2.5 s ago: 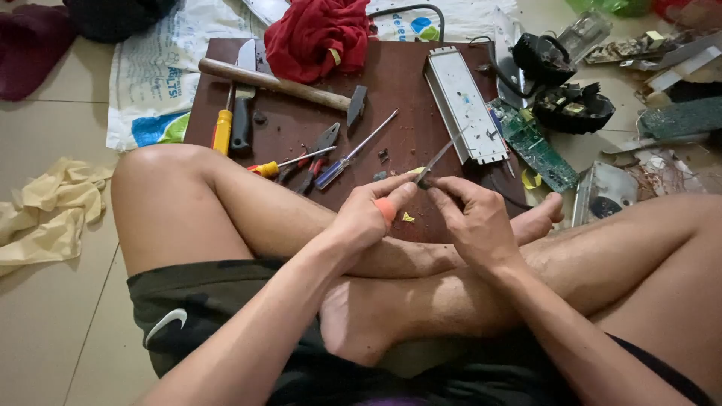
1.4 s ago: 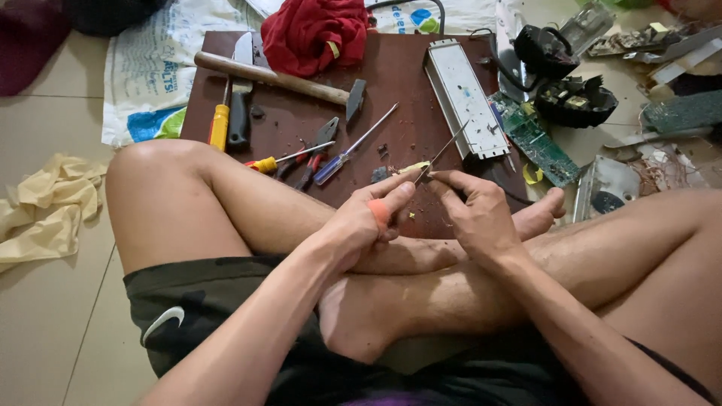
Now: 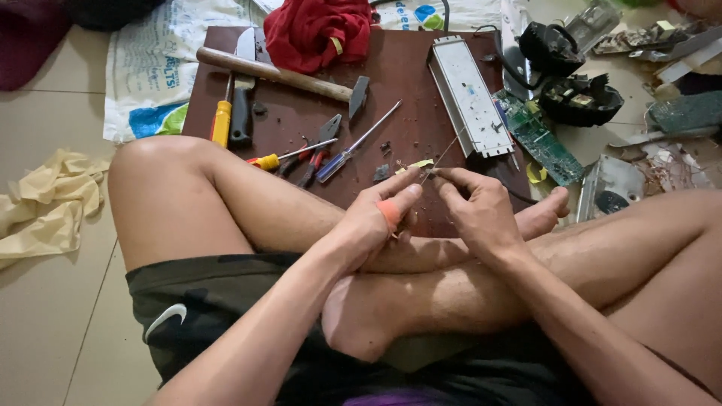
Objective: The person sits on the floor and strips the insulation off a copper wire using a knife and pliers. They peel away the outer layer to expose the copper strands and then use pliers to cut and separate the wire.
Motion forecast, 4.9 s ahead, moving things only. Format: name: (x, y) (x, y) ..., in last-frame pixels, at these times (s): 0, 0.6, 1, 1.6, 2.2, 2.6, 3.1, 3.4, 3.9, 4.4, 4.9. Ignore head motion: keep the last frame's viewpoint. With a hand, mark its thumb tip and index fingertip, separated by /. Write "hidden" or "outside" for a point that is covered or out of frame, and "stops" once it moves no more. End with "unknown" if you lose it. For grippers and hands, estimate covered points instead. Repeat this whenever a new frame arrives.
wooden-handled knife: (424, 178) (420, 179) (419, 180) (414, 184) (416, 182) (402, 180) (356, 154) (329, 138) stops
small coil of copper wire: (432, 173) (434, 171) (430, 172) (430, 173) (430, 175) (430, 173) (446, 166) (458, 164) (445, 172) (428, 175) (433, 171)
left hand: (419, 188)/(417, 168) (415, 183)/(423, 167) (418, 183)/(423, 166) (412, 181)/(421, 171) (415, 182)/(423, 173) (401, 188)/(409, 184) (388, 159)/(382, 158) (352, 142)/(329, 137) (427, 177)/(438, 174) (421, 184)/(430, 180) (425, 182)/(427, 179)
right hand: (433, 179)/(428, 169) (438, 180)/(433, 170) (436, 183)/(431, 174) (430, 184)/(430, 174) (430, 187)/(433, 182) (433, 183)/(433, 175) (455, 171)/(445, 169) (464, 172)/(479, 162) (449, 170)/(444, 170) (433, 179)/(425, 173) (458, 173)/(461, 165)

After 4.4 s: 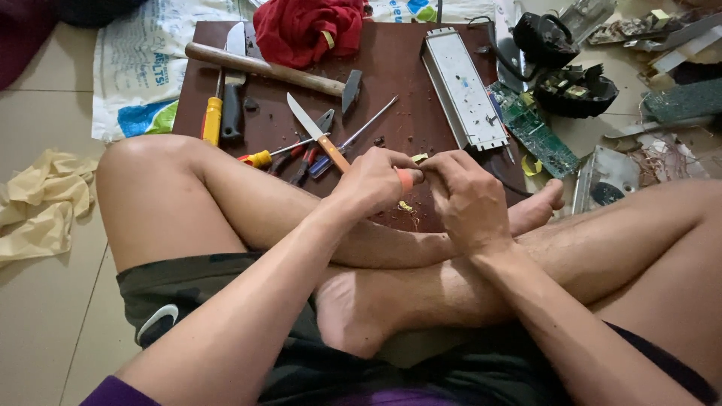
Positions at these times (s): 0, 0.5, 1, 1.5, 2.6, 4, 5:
small coil of copper wire: (422, 170) (427, 166) (415, 180) (418, 187) (416, 182) (433, 166) (424, 182)
left hand: (415, 179)/(424, 175) (419, 178)/(421, 174) (415, 185)/(413, 183) (407, 178)/(407, 178) (397, 167)/(397, 166) (380, 177)/(380, 175) (412, 180)/(410, 197)
right hand: (427, 174)/(418, 168) (452, 168)/(455, 159) (424, 180)/(416, 175) (422, 185)/(411, 201) (422, 183)/(414, 187) (438, 157)/(448, 172) (420, 182)/(434, 195)

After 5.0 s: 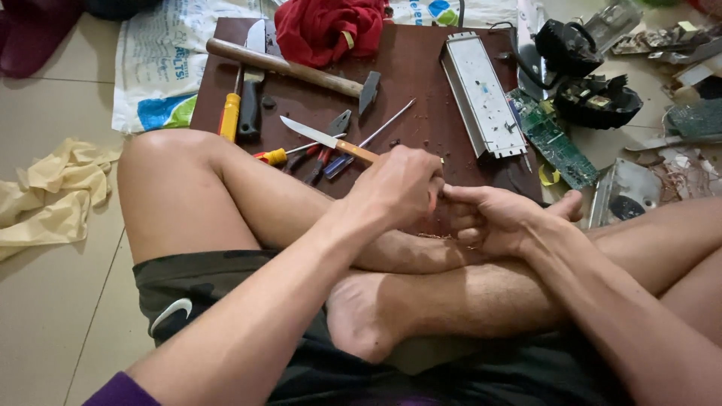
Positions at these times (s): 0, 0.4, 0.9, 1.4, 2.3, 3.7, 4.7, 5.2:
small coil of copper wire: (442, 187) (445, 181) (440, 191) (441, 172) (446, 187) (448, 184) (445, 185) (449, 176)
left hand: (432, 184)/(429, 201) (425, 195)/(425, 202) (428, 167)/(424, 178) (437, 176)/(436, 198) (428, 200)/(425, 198) (443, 188)/(443, 201) (426, 203)/(429, 202) (447, 172)/(444, 182)
right hand: (438, 187)/(452, 200) (444, 177)/(464, 189) (437, 202)/(458, 212) (450, 170)/(452, 172) (449, 199)/(459, 210) (450, 171)/(447, 188) (455, 169)/(441, 189) (450, 176)/(442, 189)

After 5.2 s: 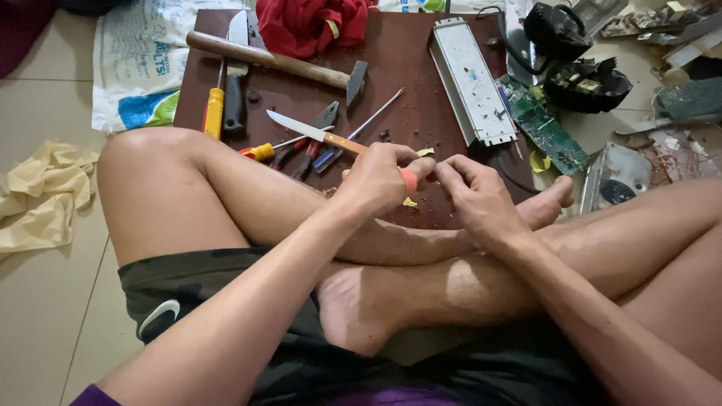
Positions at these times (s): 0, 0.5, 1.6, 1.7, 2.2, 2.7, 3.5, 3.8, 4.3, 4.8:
small coil of copper wire: (435, 168) (447, 172) (422, 194) (423, 191) (419, 183) (421, 185) (423, 188) (425, 188) (422, 181) (416, 185)
left hand: (432, 164)/(431, 174) (438, 177)/(430, 179) (406, 216)/(405, 200) (407, 207)/(406, 201) (415, 188)/(419, 185) (413, 190)/(417, 191) (419, 194)/(414, 187) (417, 191)/(415, 193) (418, 183)/(419, 179) (407, 187)/(412, 188)
right hand: (436, 168)/(430, 181) (449, 177)/(468, 189) (426, 193)/(421, 199) (426, 189)/(423, 194) (424, 181)/(427, 180) (425, 182)/(422, 173) (424, 179)/(422, 187) (433, 171)/(435, 182) (425, 186)/(420, 200) (422, 190)/(427, 166)

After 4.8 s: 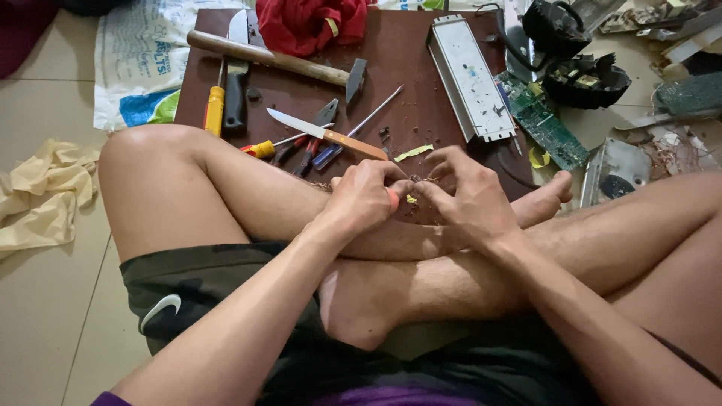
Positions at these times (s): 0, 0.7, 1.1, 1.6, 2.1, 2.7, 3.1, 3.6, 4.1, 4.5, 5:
small coil of copper wire: (414, 180) (422, 191) (425, 181) (413, 183) (416, 190) (410, 196) (427, 193) (417, 185) (413, 185) (426, 187) (417, 195)
left hand: (405, 183)/(409, 184) (413, 192)/(413, 193) (415, 180)/(416, 182) (406, 185)/(408, 190) (408, 189)/(411, 189) (398, 202)/(400, 202) (411, 201)/(409, 193) (403, 205)/(404, 189) (406, 195)/(398, 197) (412, 185)/(409, 185) (412, 187)/(409, 192)
right hand: (420, 186)/(425, 162) (428, 195)/(428, 175) (428, 197)/(426, 204) (410, 189)/(414, 180) (416, 193)/(416, 194) (412, 196)/(409, 179) (426, 181)/(423, 183) (430, 170)/(426, 183) (410, 190)/(410, 181) (419, 181)/(418, 190) (422, 200)/(430, 201)

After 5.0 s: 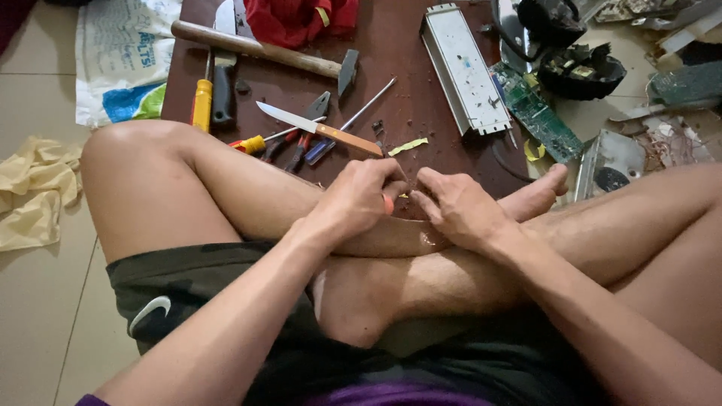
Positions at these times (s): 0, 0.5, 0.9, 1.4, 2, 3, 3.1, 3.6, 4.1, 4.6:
small coil of copper wire: (411, 191) (415, 187) (420, 189) (419, 172) (434, 168) (420, 167) (418, 167) (426, 162) stops
left hand: (406, 182)/(403, 187) (409, 183)/(403, 181) (413, 199)/(405, 194) (399, 167)/(400, 166) (413, 192)/(412, 193) (404, 179)/(407, 163) (400, 173)/(403, 175) (420, 174)/(411, 168) (415, 144)/(393, 150) (420, 161)/(413, 171)
right hand: (416, 195)/(424, 196) (427, 192)/(420, 194) (421, 201)/(417, 202) (436, 190)/(433, 194) (432, 184)/(431, 190) (418, 173)/(431, 178) (415, 172)/(428, 178) (429, 163)/(430, 174) (429, 161)/(427, 163) (426, 162)/(422, 163)

